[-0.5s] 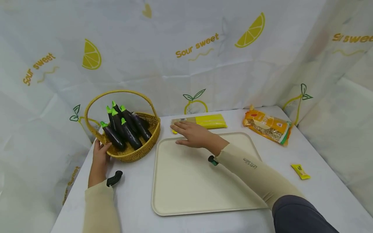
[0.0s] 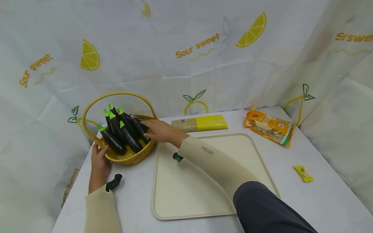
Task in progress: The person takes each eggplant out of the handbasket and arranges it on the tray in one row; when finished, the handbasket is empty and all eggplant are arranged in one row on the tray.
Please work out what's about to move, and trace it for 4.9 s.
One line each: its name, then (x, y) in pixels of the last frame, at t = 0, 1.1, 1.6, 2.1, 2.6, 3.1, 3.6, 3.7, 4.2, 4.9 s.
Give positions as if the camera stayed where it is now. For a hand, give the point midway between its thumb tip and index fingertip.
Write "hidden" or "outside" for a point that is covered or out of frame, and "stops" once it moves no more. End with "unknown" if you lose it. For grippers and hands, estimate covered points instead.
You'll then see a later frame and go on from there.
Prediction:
dark eggplant with pale purple stem: (142, 126) (136, 124) (132, 119) (154, 135) (160, 154) (161, 157) (161, 158) (161, 158) (156, 162) (156, 162)
right hand: (146, 129) (140, 124) (134, 115) (155, 128) (164, 144) (166, 148) (166, 148) (166, 149) (160, 134) (130, 132)

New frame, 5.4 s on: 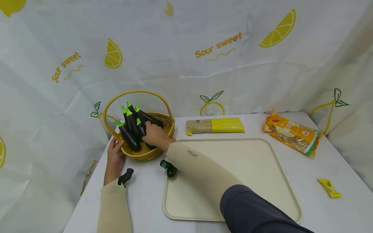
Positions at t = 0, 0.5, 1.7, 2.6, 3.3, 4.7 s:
dark eggplant with green stem: (143, 132) (148, 131) (185, 147) (183, 161) (178, 152) (178, 152)
right hand: (149, 130) (151, 124) (191, 140) (190, 150) (168, 134) (132, 135)

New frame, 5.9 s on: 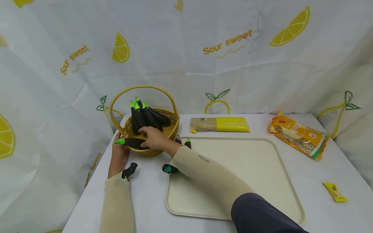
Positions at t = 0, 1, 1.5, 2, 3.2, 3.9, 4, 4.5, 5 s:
dark eggplant with green stem: (133, 143) (158, 125) (198, 144) (201, 156) (199, 161) stops
dark eggplant with green stem: (152, 118) (152, 118) (152, 118) (152, 118) hidden (149, 117) (148, 116) (148, 112) (164, 119)
right hand: (143, 139) (160, 122) (202, 137) (204, 149) unknown

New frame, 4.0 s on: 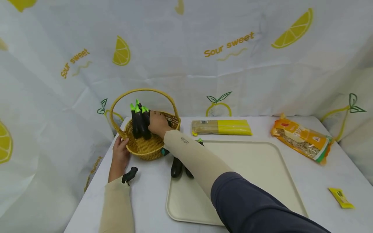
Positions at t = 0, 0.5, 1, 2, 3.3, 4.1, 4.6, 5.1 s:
dark eggplant with green stem: (149, 119) (147, 116) (164, 123) (215, 153) (209, 163) (210, 172) stops
right hand: (154, 118) (153, 116) (169, 121) (222, 145) (213, 146) (160, 117) stops

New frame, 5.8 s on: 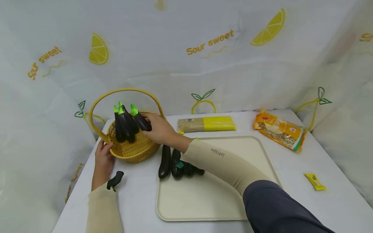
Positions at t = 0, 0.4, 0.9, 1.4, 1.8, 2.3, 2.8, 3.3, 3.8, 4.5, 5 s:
dark eggplant with green stem: (142, 122) (166, 130) (195, 137) (219, 154) (207, 158) (206, 158) (201, 161) stops
dark eggplant with green stem: (126, 127) (126, 127) (126, 127) (126, 127) (126, 127) (126, 127) (126, 127) (127, 125) (126, 124) (133, 123) (158, 121)
right hand: (148, 123) (168, 130) (200, 135) (222, 148) (211, 151) (210, 143) (162, 126) (132, 120) (127, 119) (135, 115) (159, 114)

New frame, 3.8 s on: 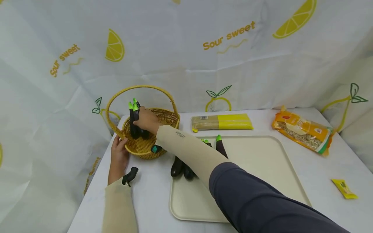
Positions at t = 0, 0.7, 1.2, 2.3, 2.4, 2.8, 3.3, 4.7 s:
dark eggplant with green stem: (140, 121) (147, 120) (172, 120) (235, 146) (237, 149) (236, 159) (232, 160) (227, 168)
right hand: (141, 116) (149, 112) (173, 112) (239, 135) (241, 138) (239, 146) (235, 146) (155, 124)

